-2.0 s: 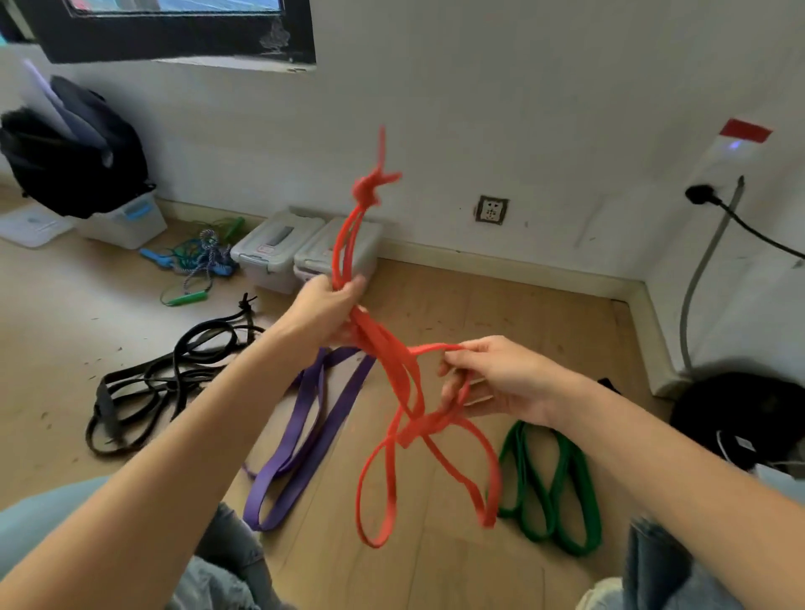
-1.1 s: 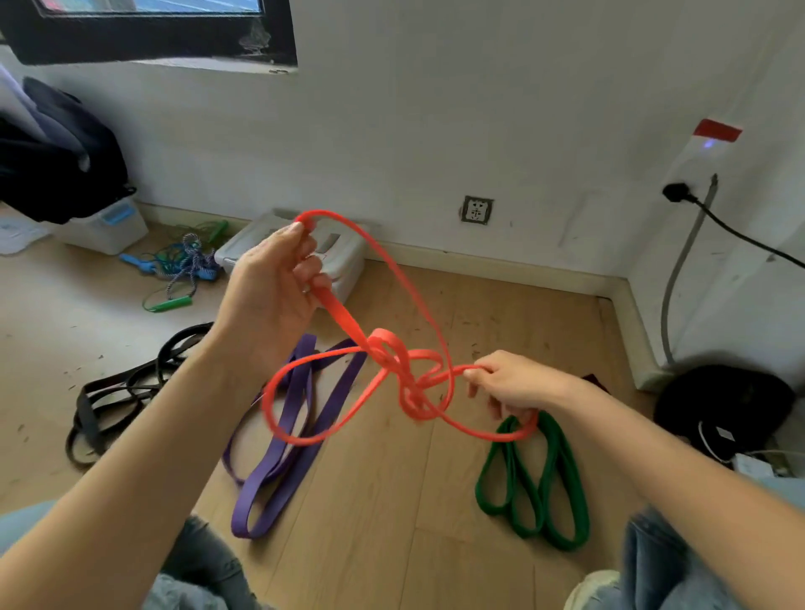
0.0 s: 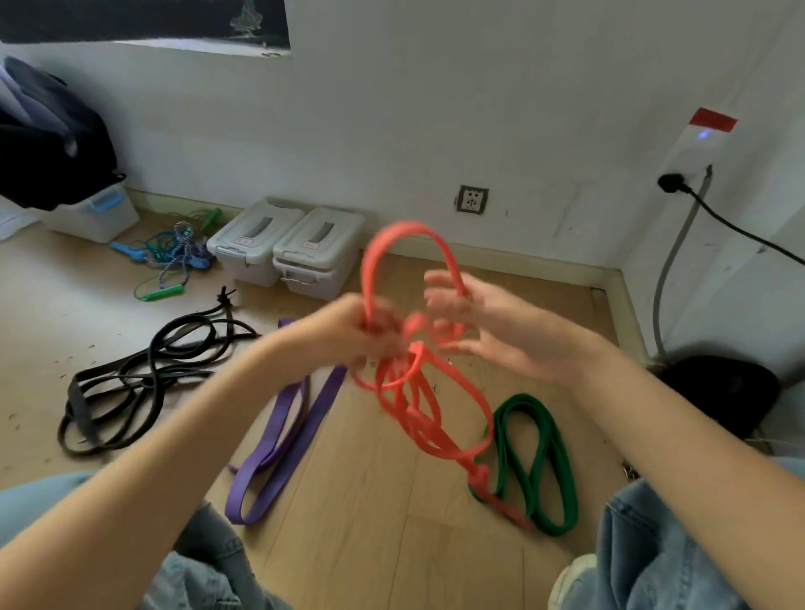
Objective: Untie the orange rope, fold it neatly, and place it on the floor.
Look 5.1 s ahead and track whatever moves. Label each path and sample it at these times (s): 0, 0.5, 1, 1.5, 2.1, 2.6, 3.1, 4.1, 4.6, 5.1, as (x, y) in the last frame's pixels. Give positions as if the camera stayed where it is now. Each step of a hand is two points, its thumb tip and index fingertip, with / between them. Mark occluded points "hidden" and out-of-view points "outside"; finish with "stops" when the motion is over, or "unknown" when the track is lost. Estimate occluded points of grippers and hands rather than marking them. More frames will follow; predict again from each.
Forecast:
orange knotted resistance band: (415, 355) (362, 419) (409, 361) (378, 365) (373, 325) (353, 339) (419, 357) (422, 393) (392, 332) (385, 348)
left hand: (412, 349)/(415, 349) (398, 373)/(405, 376) (410, 271)/(417, 277) (397, 359)/(401, 355) (335, 270)/(364, 277) (309, 221)/(345, 224) (330, 210)/(369, 228) (424, 327)/(414, 320) (388, 327)/(372, 330) (296, 227)/(329, 238)
right hand: (424, 311)/(416, 285) (458, 311)/(454, 324) (417, 414)/(390, 385) (450, 237)/(426, 256) (420, 326)/(414, 341) (454, 307)/(443, 306) (396, 342)/(399, 341) (459, 251)/(451, 278) (448, 262)/(454, 270) (445, 339)/(442, 316)

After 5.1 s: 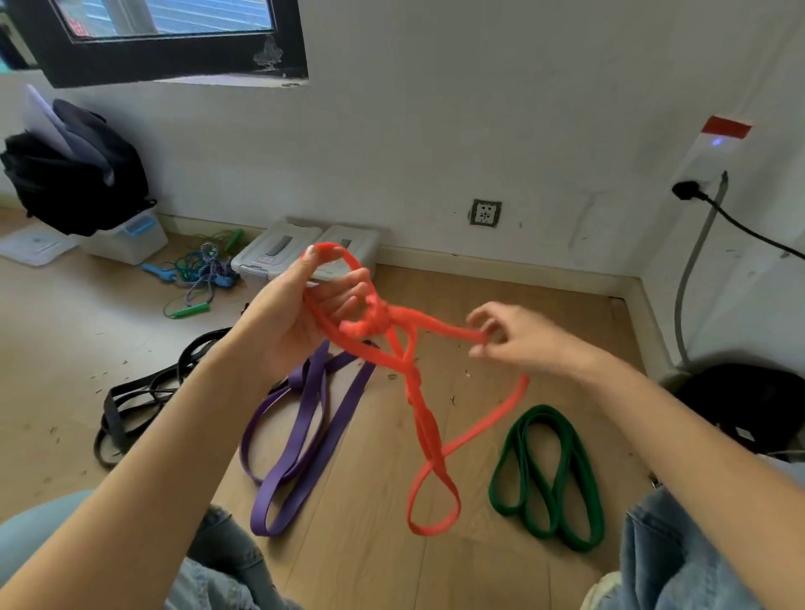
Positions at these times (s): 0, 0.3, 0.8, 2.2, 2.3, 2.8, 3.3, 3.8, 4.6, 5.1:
orange knotted resistance band: (405, 358) (399, 354) (420, 349) (440, 424) (466, 426) (429, 475) (440, 530) (440, 533) (364, 343) (414, 361)
left hand: (320, 246)/(350, 255) (346, 264)/(364, 272) (440, 395)/(449, 389) (422, 321)/(449, 355) (457, 396)/(468, 423) (420, 370)/(423, 416) (395, 444)/(400, 452) (404, 439)/(404, 436) (412, 252)/(397, 273) (413, 384)/(408, 390)
right hand: (463, 349)/(459, 327) (427, 344)/(402, 342) (475, 270)/(444, 253) (466, 266)/(461, 277) (504, 237)/(498, 245) (449, 343)/(445, 359) (444, 439)/(447, 446) (414, 408)/(419, 407) (426, 246)/(441, 252) (464, 298)/(459, 299)

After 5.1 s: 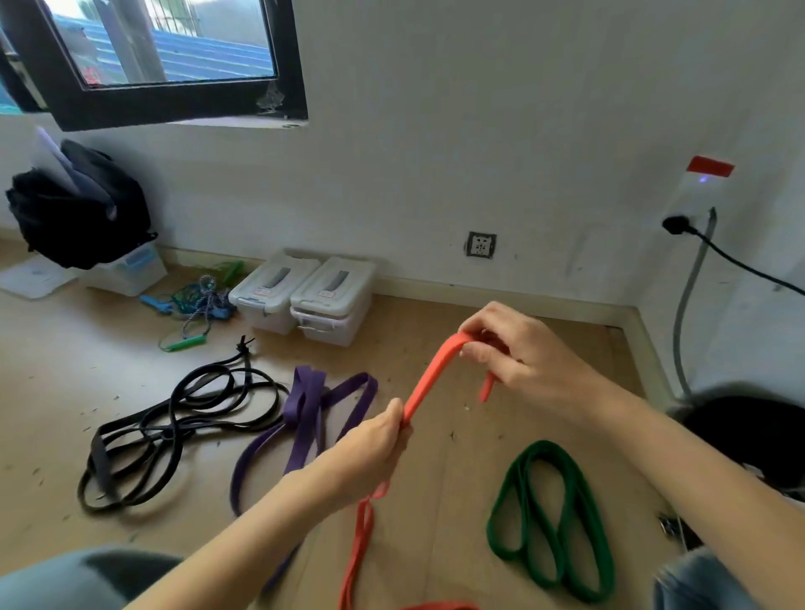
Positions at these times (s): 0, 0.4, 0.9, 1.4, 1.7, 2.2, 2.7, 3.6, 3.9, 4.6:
orange knotted resistance band: (409, 409) (381, 474) (389, 391) (386, 426) (402, 330) (420, 349) (423, 352) (438, 329) (447, 381) (422, 310)
left hand: (409, 427)/(404, 434) (444, 376)/(419, 403) (398, 362)/(404, 374) (434, 371)/(425, 384) (399, 360)/(397, 366) (421, 403)/(417, 409) (419, 379)/(407, 377) (398, 391)/(390, 410) (429, 389)/(413, 407) (362, 360)/(353, 379)
right hand: (459, 342)/(453, 342) (450, 442)/(429, 400) (520, 283)/(512, 303) (454, 345)/(447, 354) (511, 292)/(499, 301) (462, 321)/(446, 334) (428, 356)/(421, 368) (486, 298)/(474, 314) (436, 391)/(428, 390) (473, 381)/(477, 378)

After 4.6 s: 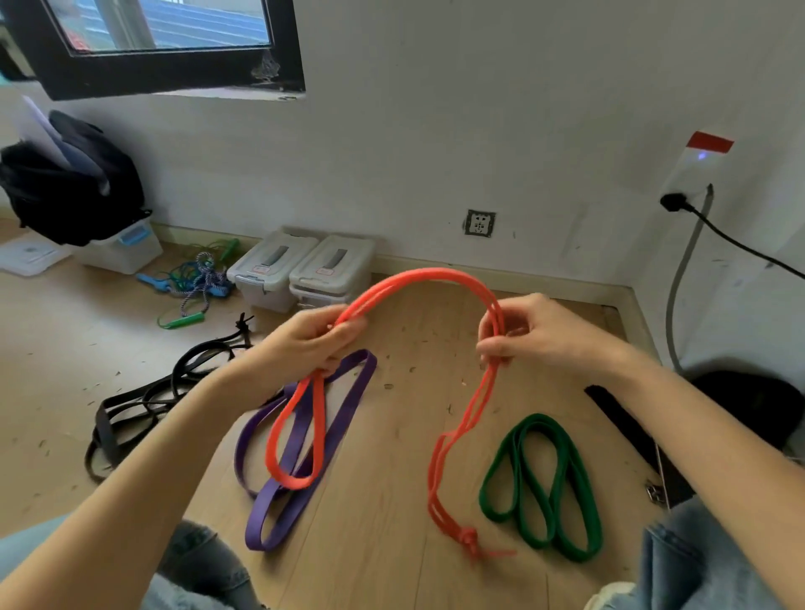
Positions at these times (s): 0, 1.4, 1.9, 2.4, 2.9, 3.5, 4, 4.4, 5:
orange knotted resistance band: (428, 274) (419, 291) (429, 294) (421, 300) (430, 298) (421, 396) (417, 358) (400, 360) (429, 402)
left hand: (367, 326)/(358, 345) (394, 316)/(400, 315) (419, 305)/(430, 300) (431, 309)/(436, 290) (411, 324)/(423, 309) (446, 374)/(449, 370) (430, 400)/(429, 396) (413, 392)/(403, 387) (437, 426)/(423, 415)
right hand: (474, 347)/(478, 344) (462, 346)/(463, 335) (437, 329)/(436, 316) (429, 319)/(423, 306) (436, 324)/(435, 307) (429, 312)/(423, 291) (495, 252)/(488, 236) (485, 304)/(487, 283) (437, 414)/(435, 420)

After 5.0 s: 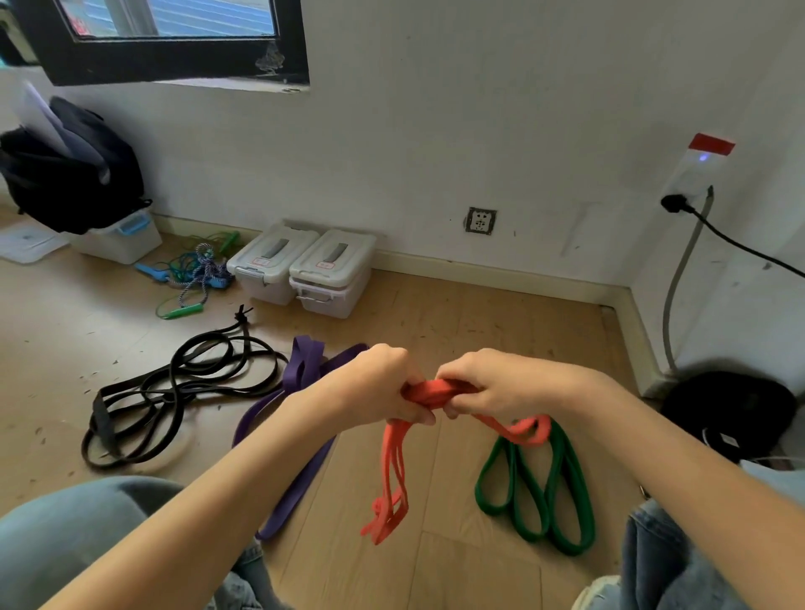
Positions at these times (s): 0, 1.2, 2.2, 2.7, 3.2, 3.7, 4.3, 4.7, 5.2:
orange knotted resistance band: (430, 392) (440, 308) (429, 324) (412, 387) (420, 407) (415, 418) (419, 430) (416, 438) (404, 443)
left hand: (437, 415)/(424, 405) (434, 385)/(438, 375) (420, 328)/(413, 345) (409, 390)/(401, 402) (417, 406)/(408, 408) (397, 439)/(383, 414) (400, 460)/(392, 435) (405, 465)/(390, 438) (371, 454)/(354, 437)
right hand: (438, 404)/(436, 409) (457, 299)/(446, 316) (427, 345)/(426, 345) (417, 389)/(415, 398) (421, 408)/(421, 393) (420, 396)/(420, 388) (416, 466)/(443, 439) (411, 466)/(432, 441) (418, 432)/(422, 431)

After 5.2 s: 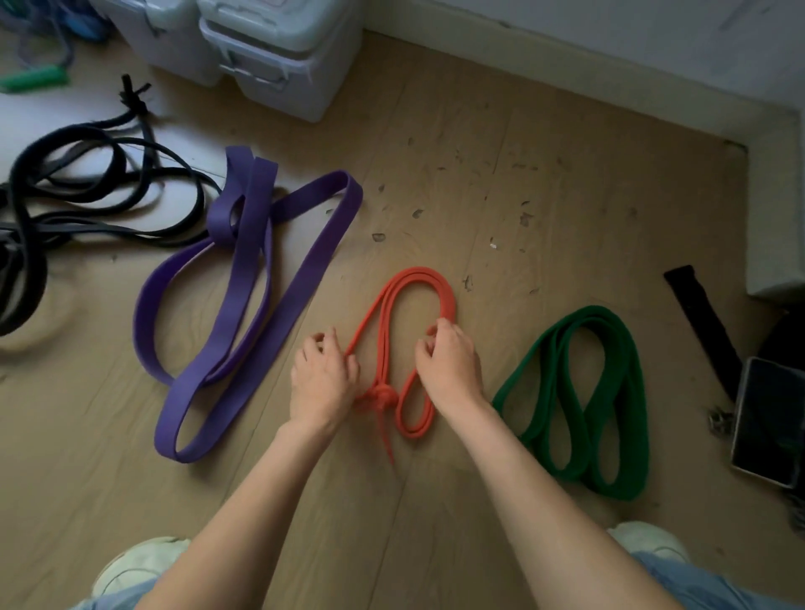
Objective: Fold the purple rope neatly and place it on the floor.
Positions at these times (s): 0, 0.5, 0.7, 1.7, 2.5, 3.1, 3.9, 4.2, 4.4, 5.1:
orange knotted resistance band: (400, 340) (403, 372) stops
purple resistance band: (239, 302) (210, 271) (203, 275) hidden hidden hidden hidden hidden hidden hidden
left hand: (349, 355)/(324, 324) (220, 325)/(205, 294) (232, 338)/(221, 310) unknown
right hand: (423, 334)/(429, 329) (298, 199)/(317, 206) (283, 224)/(313, 221) unknown

